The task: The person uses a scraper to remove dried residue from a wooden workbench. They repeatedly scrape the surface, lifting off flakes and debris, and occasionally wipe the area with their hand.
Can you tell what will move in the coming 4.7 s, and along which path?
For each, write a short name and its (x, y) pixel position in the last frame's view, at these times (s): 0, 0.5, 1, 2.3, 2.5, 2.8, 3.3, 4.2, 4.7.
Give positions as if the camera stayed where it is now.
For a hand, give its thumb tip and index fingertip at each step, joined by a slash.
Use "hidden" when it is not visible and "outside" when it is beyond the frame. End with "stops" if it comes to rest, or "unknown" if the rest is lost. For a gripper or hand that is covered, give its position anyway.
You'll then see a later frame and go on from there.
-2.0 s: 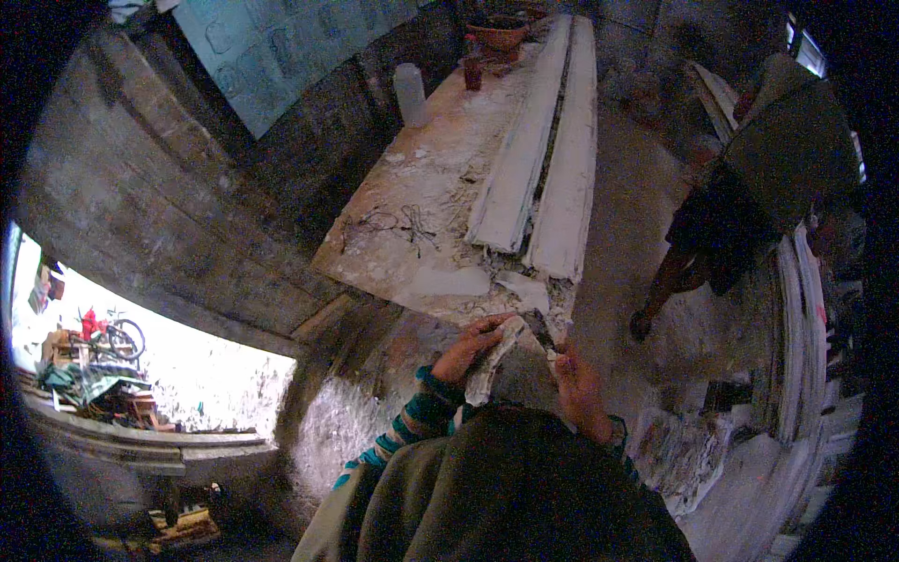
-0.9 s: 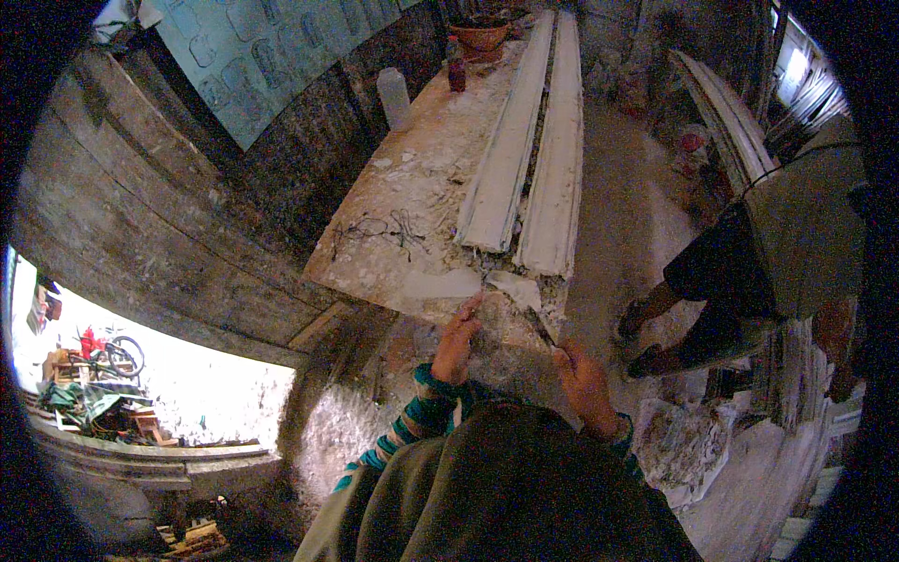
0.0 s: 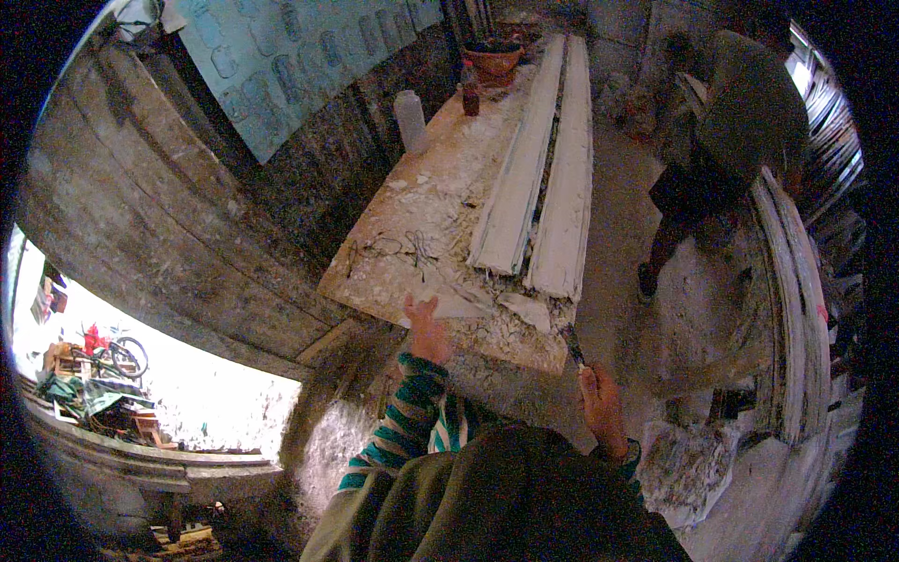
metal scraper with pale handle: (575, 350) (582, 343) (561, 310) (548, 383) (541, 378) (537, 376) (546, 377) (544, 384) (537, 369)
white plaster-crusted flat piece: (527, 309) (527, 309) (527, 309) (525, 359) (525, 358) (523, 358) (526, 360) (523, 358) (521, 350)
left hand: (427, 310)/(423, 298) (481, 327)/(478, 308) (510, 347)/(510, 336) (530, 375)/(532, 365) (530, 378)/(528, 372) (533, 382)/(533, 377) (535, 381)/(536, 376) (534, 380)/(535, 375) (530, 375)/(533, 371)
right hand: (586, 371)/(580, 382) (584, 365)/(587, 369) (544, 332)/(558, 321) (562, 407)/(558, 382) (551, 410)/(545, 386) (538, 406)/(539, 383) (550, 403)/(548, 386) (549, 409)/(545, 391) (550, 397)/(543, 378)

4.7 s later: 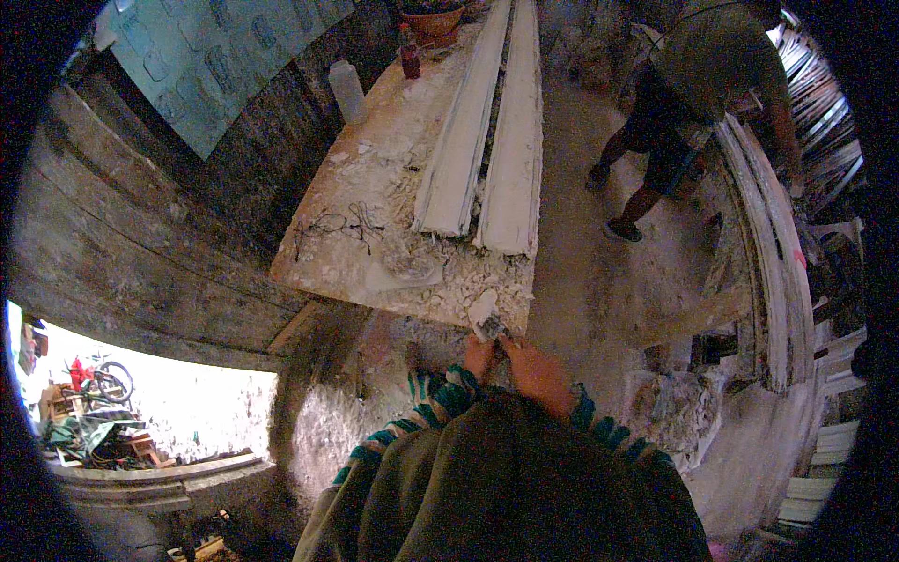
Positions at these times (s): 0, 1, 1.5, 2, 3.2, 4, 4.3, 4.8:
right hand: (515, 359)/(505, 340) (514, 359)/(506, 341) (502, 348)/(495, 334) (502, 351)/(498, 340) (502, 348)/(500, 336) (500, 346)/(499, 333) (520, 355)/(513, 339) (517, 363)/(514, 341)

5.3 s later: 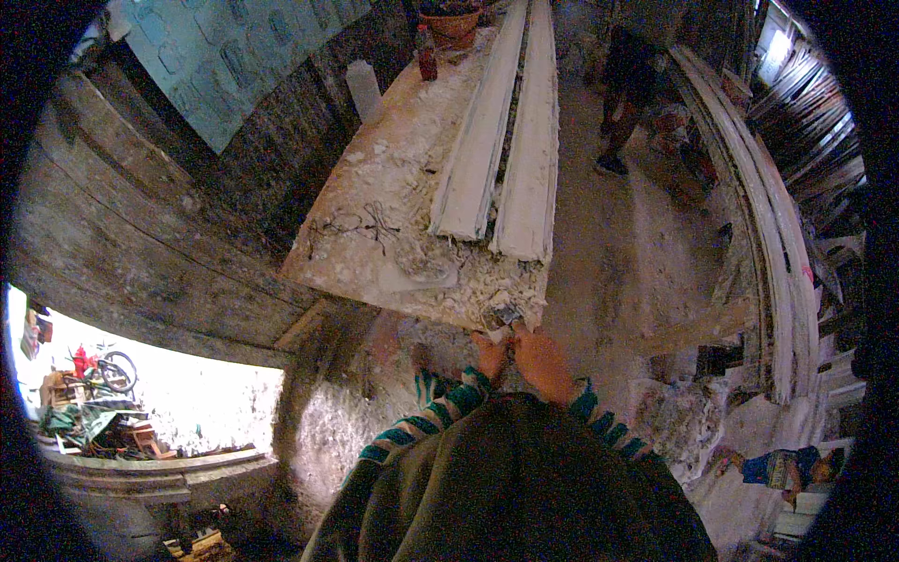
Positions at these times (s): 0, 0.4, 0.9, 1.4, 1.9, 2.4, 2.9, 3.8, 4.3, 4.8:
metal scraper with pale handle: (510, 320) (512, 322) (511, 320) (512, 320) (510, 318) (506, 319) (517, 321) (505, 320) (531, 319) (510, 295)
white plaster-crusted flat piece: (496, 318) (495, 318) (497, 317) (495, 316) (494, 316) (490, 314) (492, 320) (491, 325) (497, 331) (492, 345)
left hand: (504, 332)/(503, 328) (509, 333)/(509, 328) (509, 334)/(510, 327) (510, 334)/(506, 327) (504, 334)/(502, 329) (502, 330)/(503, 327) (505, 339)/(506, 338) (504, 343)/(507, 351) (495, 342)/(497, 331) (485, 333)/(487, 327)
right hand: (522, 347)/(520, 334) (519, 348)/(519, 334) (518, 347)/(519, 334) (515, 346)/(514, 331) (518, 344)/(517, 329) (511, 339)/(511, 322) (528, 333)/(525, 321) (515, 339)/(514, 321) (513, 322)/(524, 307) (499, 348)/(516, 305)

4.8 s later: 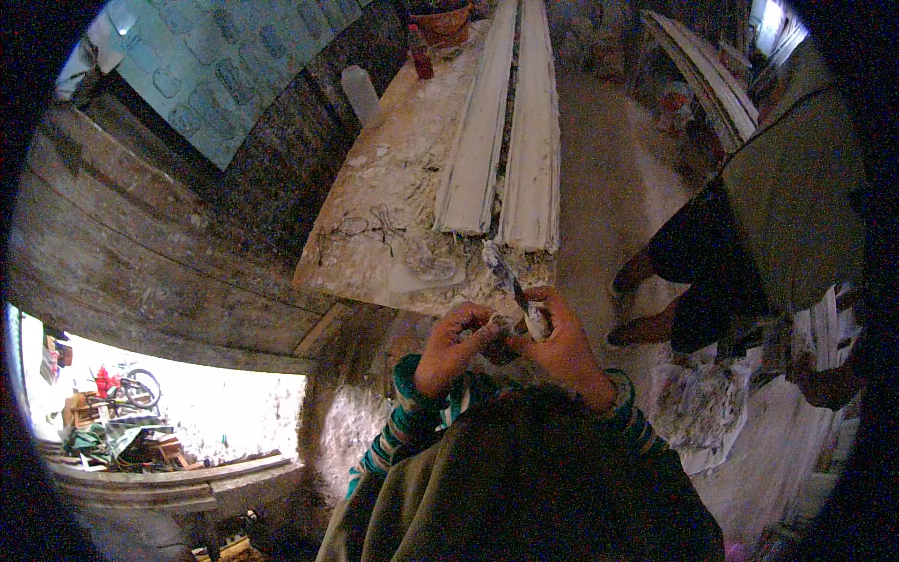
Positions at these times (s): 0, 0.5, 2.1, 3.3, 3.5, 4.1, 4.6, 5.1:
metal scraper with pale handle: (514, 288) (502, 301) (530, 332) (536, 332) (525, 309) (537, 331) (532, 329) (521, 311)
white plaster-crusted flat piece: (499, 339) (501, 342) (515, 312) (522, 318) stops
left hand: (491, 327)/(494, 321) (498, 334)/(495, 326) (521, 337)/(531, 343) (524, 334)/(531, 345) stops
right hand: (506, 341)/(521, 298) (510, 348)/(520, 306) (545, 362)/(537, 340) (546, 352)/(541, 333) (539, 336)/(535, 315) (547, 351)/(545, 329) (544, 350)/(537, 329) (532, 335)/(527, 317)

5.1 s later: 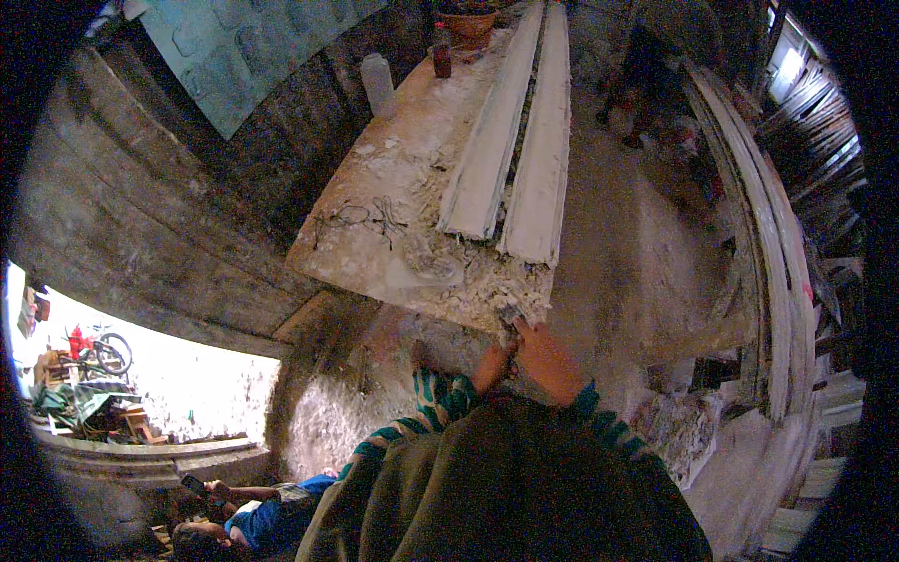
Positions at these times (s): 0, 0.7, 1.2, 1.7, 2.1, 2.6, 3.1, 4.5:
metal scraper with pale handle: (515, 319) (518, 326) (525, 307) (527, 344) (522, 332) (524, 338) (535, 309) (530, 358)
right hand: (524, 344)/(520, 326) (526, 347)/(522, 328) (528, 310)/(522, 299) (539, 367)/(535, 349) (532, 355)/(529, 335) (535, 358)/(531, 339) (546, 335)/(544, 320) (543, 381)/(543, 365)

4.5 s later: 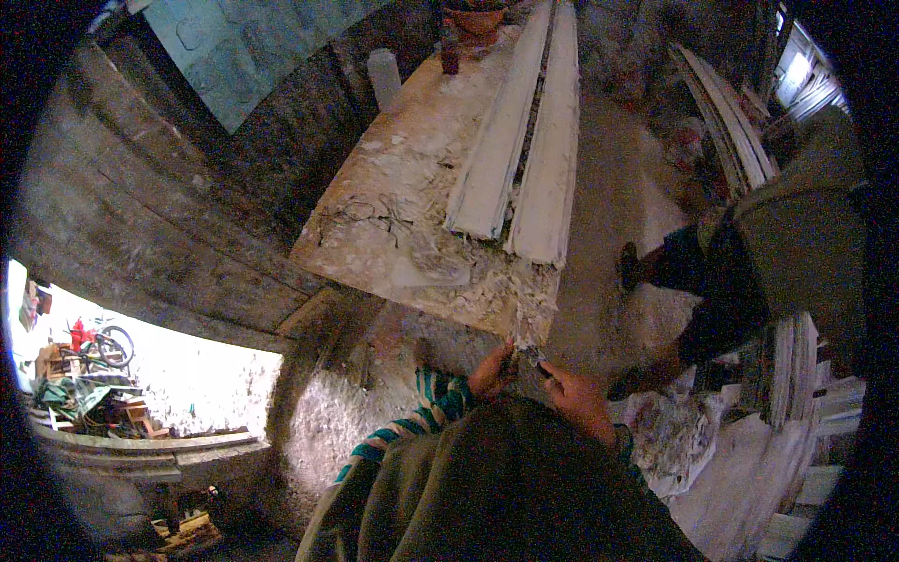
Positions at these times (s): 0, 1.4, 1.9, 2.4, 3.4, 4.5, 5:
metal scraper with pale handle: (535, 360) (523, 314) (520, 363) (517, 356) (515, 341) (509, 318) (510, 320)
white plaster-crusted flat piece: (523, 336) (513, 333) (500, 328) (501, 324) (501, 323) (498, 328) (499, 331)
left hand: (510, 339)/(521, 352) (508, 339)/(517, 345) (485, 329)/(518, 338) (487, 331)/(522, 341) (490, 328)/(521, 336) stops
right hand: (548, 383)/(548, 366) (534, 331)/(533, 315) (534, 379)/(531, 362) (527, 381)/(524, 357) (525, 363)/(525, 343) (517, 335)/(518, 321) (512, 345)/(519, 324)

